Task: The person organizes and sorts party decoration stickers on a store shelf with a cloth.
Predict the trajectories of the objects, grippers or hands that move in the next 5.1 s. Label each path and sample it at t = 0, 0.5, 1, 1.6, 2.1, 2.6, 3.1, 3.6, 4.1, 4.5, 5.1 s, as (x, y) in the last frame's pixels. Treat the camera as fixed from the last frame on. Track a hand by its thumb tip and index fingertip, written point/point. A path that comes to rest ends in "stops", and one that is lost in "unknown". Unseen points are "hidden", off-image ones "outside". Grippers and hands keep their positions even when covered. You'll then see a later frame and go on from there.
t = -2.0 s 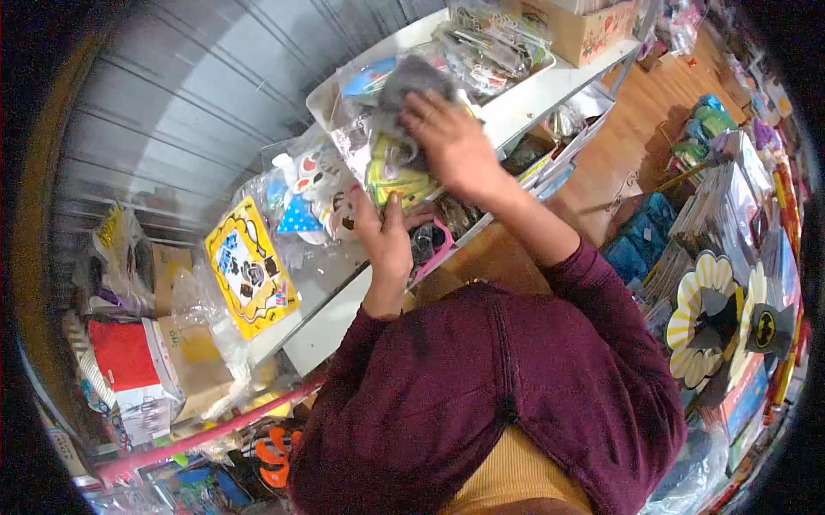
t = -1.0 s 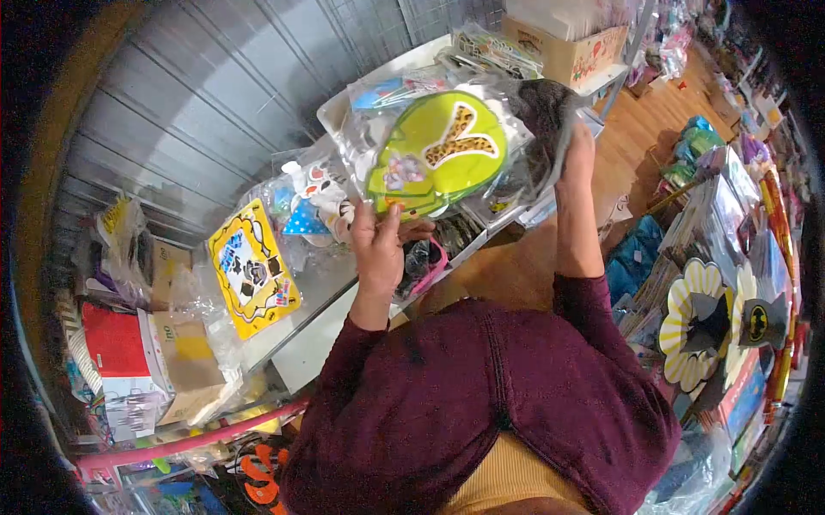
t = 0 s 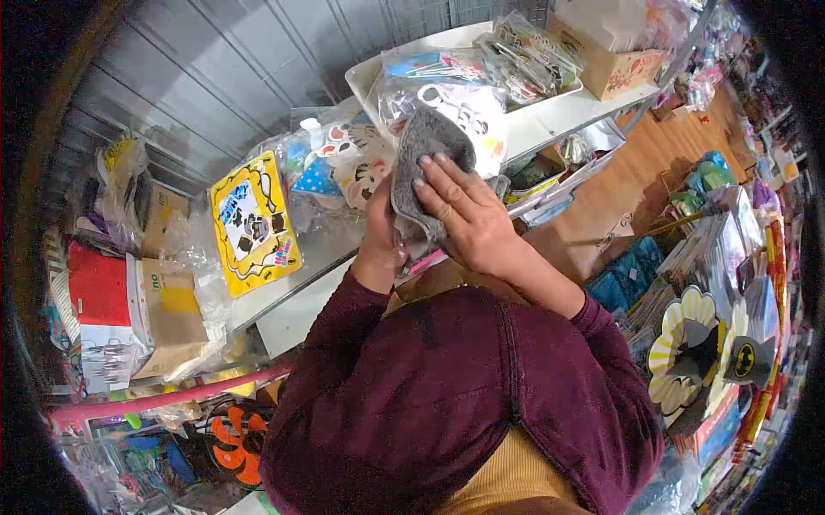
gray cleaning cloth: (425, 161) (540, 136) (542, 161) (557, 191) (557, 199) (582, 234) (584, 227) (576, 223) (568, 203) (564, 159) (584, 84)
green leaf banner packet: (458, 129) (415, 168) (256, 179) (267, 187) (268, 156) stops
blue cartoon cake topper packet: (432, 67) (432, 67) (432, 67) (432, 67) (432, 67) (432, 67) (443, 43) (443, 88) (439, 76) stops
left hand: (380, 168)/(418, 153) (374, 222)/(367, 177) (294, 188)/(274, 158) (276, 258)/(268, 192) (308, 160)/(345, 93) (400, 70)/(405, 67) (370, 54)/(387, 38) (388, 115)/(396, 83) (390, 102)/(381, 61) (382, 63)/(389, 67) (404, 78)/(403, 77)
right hand: (446, 219)/(426, 184) (547, 125)/(546, 125) (565, 152)/(558, 150) (577, 187)/(570, 183) (574, 195)/(568, 197) (599, 233)/(591, 229) (599, 226)/(593, 224) (594, 222)/(587, 219) (584, 204)/(577, 202) (583, 157)/(578, 158) (607, 83)/(597, 81)

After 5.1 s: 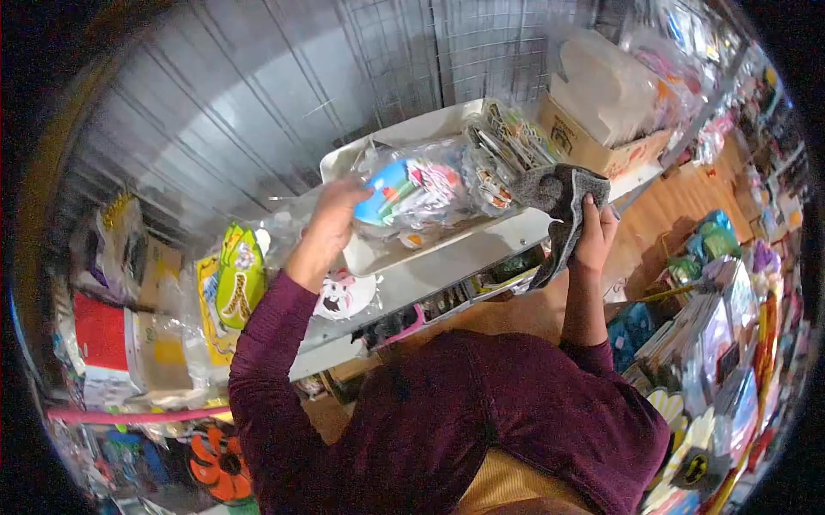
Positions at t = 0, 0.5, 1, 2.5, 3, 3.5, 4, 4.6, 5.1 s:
gray cleaning cloth: (562, 196) (483, 130) (414, 147) (540, 327) hidden hidden hidden hidden (451, 337)
blue cartoon cake topper packet: (406, 191) (390, 182) (382, 190) (402, 187) stops
left hand: (367, 186)/(371, 180) (349, 192)/(350, 181) (373, 205)/(371, 182) (363, 245)/(344, 211) (361, 375)/(367, 370) (378, 363)/(384, 358) (358, 381)/(363, 377) (346, 450)/(349, 447) (345, 407)/(350, 402)
right hand: (590, 195)/(579, 192) (508, 135)/(502, 122) (410, 162)/(412, 152) (542, 310)/(546, 308) (541, 408)/(542, 401) (535, 402)/(536, 397) (531, 403)/(532, 398) (492, 356)/(493, 347) (459, 349)/(457, 339)

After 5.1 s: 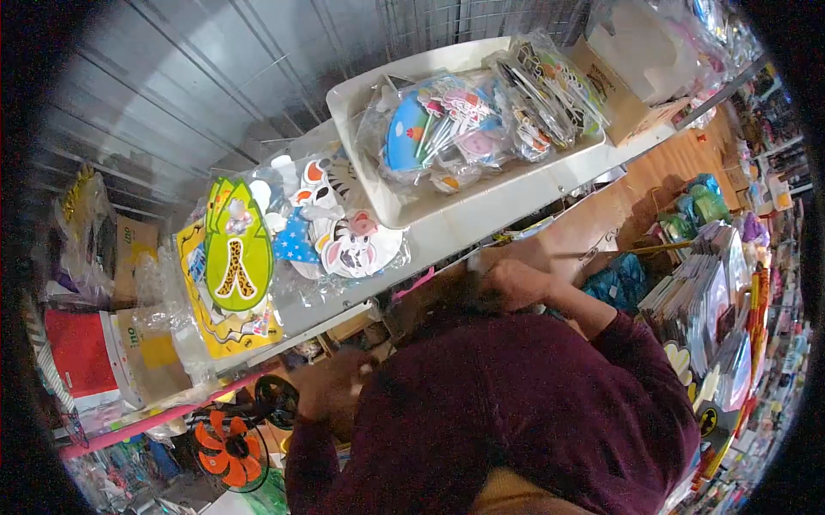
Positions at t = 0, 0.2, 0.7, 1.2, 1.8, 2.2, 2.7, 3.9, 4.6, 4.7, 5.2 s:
gray cleaning cloth: (482, 291) (513, 276) (557, 263) (601, 150) (450, 87) (418, 127) (538, 162) (540, 118) (536, 111) (534, 109) (539, 125)
blue cartoon cake topper packet: (432, 122) (432, 122) (436, 119) (441, 119) (434, 135) (453, 123) (511, 115) (486, 283) stops
blue pennant banner packet with letter Y: hidden hidden hidden hidden hidden hidden hidden (475, 123) (489, 121) (482, 119) (510, 145)
white plastic tray: (464, 126) (464, 126) (464, 126) (464, 126) (464, 126) (464, 126) (464, 126) (464, 126) (464, 126) (464, 126) (496, 131)
left hand: (374, 382)/(377, 375) (403, 314)/(417, 293) (417, 146)/(371, 123) (422, 150)/(386, 126) (416, 152)/(406, 144) (408, 156)/(402, 142) (453, 194)/(436, 179) (314, 277)/(266, 286) (444, 112)/(427, 108) (441, 113)/(425, 106) (464, 151)/(455, 139)
right hand: (491, 304)/(488, 292) (500, 280)/(503, 270) (551, 251)/(553, 245) (632, 120)/(622, 126) (432, 104)/(436, 92) (421, 163)/(424, 150) (573, 132)/(532, 126) (547, 103)/(551, 94) (535, 106)/(540, 98) (533, 107)/(540, 100) (535, 131)/(549, 125)

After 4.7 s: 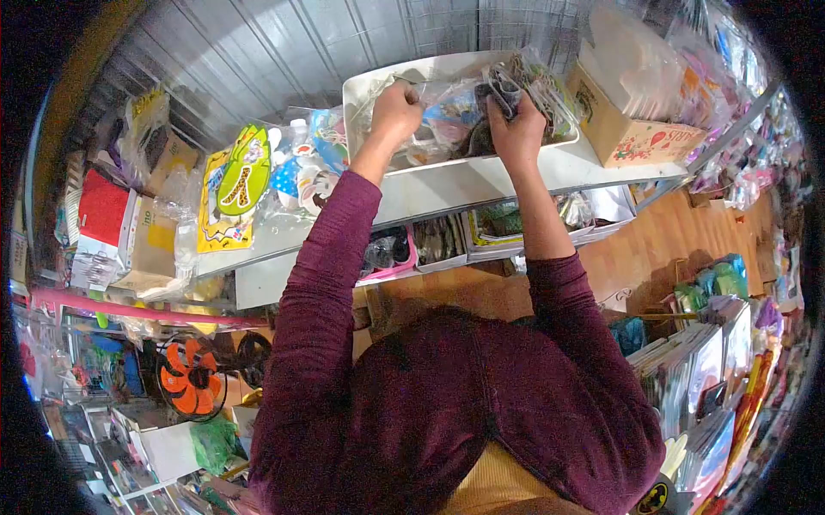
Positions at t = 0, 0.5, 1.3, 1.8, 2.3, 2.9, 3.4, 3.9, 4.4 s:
gray cleaning cloth: (494, 103) (496, 118) (468, 133) (449, 133) (460, 129) (398, 198) (396, 197) (527, 116) (528, 143)
blue pennant banner packet with letter Y: (447, 108) (449, 122) (410, 183) (404, 191) (408, 191) (439, 180) (428, 182) (324, 148) (328, 154)
white plastic tray: (459, 113) (464, 123) (471, 151) stops
left hand: (422, 104)/(411, 97) (421, 128)/(417, 119) (380, 228)/(379, 206) (391, 235)/(393, 215) (383, 239)/(386, 222) (390, 255)/(411, 230) (394, 250)/(412, 227) (288, 225)/(296, 216) (330, 203)/(342, 212)
right hand: (491, 100)/(502, 97) (490, 121)/(509, 119) (468, 149)/(474, 130) (436, 166)/(435, 143) (459, 141)/(467, 137) (421, 227)/(397, 189) (433, 213)/(407, 183) (531, 133)/(532, 115) (542, 142)/(546, 118)

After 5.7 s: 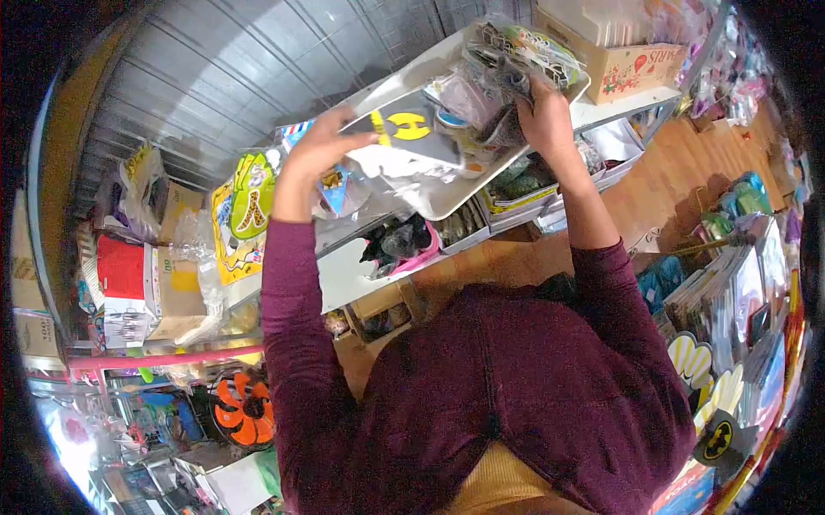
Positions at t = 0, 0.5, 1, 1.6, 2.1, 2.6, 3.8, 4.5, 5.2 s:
gray cleaning cloth: (511, 100) (417, 141) (400, 142) (454, 120) (500, 148) (469, 131) (495, 133) (494, 129) (491, 119)
Batman banner packet: (406, 135) (389, 191) (381, 193) (379, 177) (427, 136) (385, 144) (324, 206) (321, 188) (311, 170)
left hand: (375, 137)/(362, 121) (374, 228)/(371, 208) (370, 226)/(361, 203) (356, 238)/(345, 211) (410, 226)/(345, 175) (404, 215)/(386, 173) (303, 195)/(301, 181) (306, 212)/(270, 209) (304, 203)/(261, 194)
right hand: (522, 99)/(525, 75) (439, 166)/(419, 127) (406, 186)/(394, 149) (455, 119)/(450, 94) (480, 97)/(476, 86) (480, 84)/(463, 88) (492, 102)/(491, 92) (492, 105)/(497, 93) (495, 111)/(495, 90)

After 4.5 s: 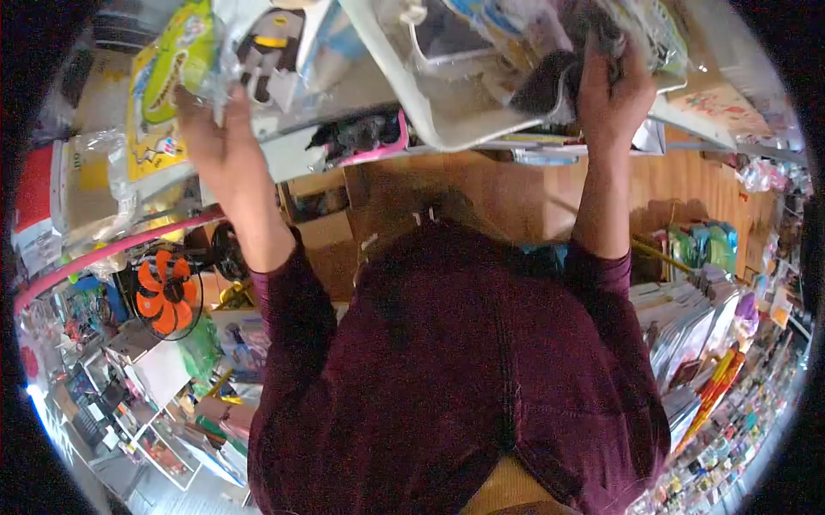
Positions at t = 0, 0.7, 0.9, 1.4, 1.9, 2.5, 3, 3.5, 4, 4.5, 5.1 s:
gray cleaning cloth: (574, 64) (575, 51) (573, 48) (569, 49) (573, 54) (570, 54) (575, 55) (594, 40) outside (375, 30) (690, 85)
Batman banner packet: (273, 54) (269, 24) (168, 55) (180, 50) (188, 43) stops
pink cartoon pig banner packet: (525, 11) (525, 11) (525, 11) (525, 11) (525, 11) (515, 8) outside (370, 48) (404, 106) (392, 102) (455, 61)
left hand: (238, 92)/(188, 83) (240, 76)/(178, 61) (157, 105)/(107, 112) (162, 88)/(126, 93) (348, 15)/outside outside outside (290, 96)/(269, 88) (337, 134)/(328, 97) (342, 128)/(338, 94) (393, 142)/(422, 125)
right hand: (592, 39)/(603, 29) (589, 47)/(601, 24) (592, 47)/(602, 25) (592, 46)/(602, 26) (597, 44)/(610, 33) (587, 53)/(608, 36) (597, 53)/(612, 39) (626, 39)/(619, 29) (400, 78)/(386, 28) (413, 104)/(392, 57) (729, 101)/(719, 76)

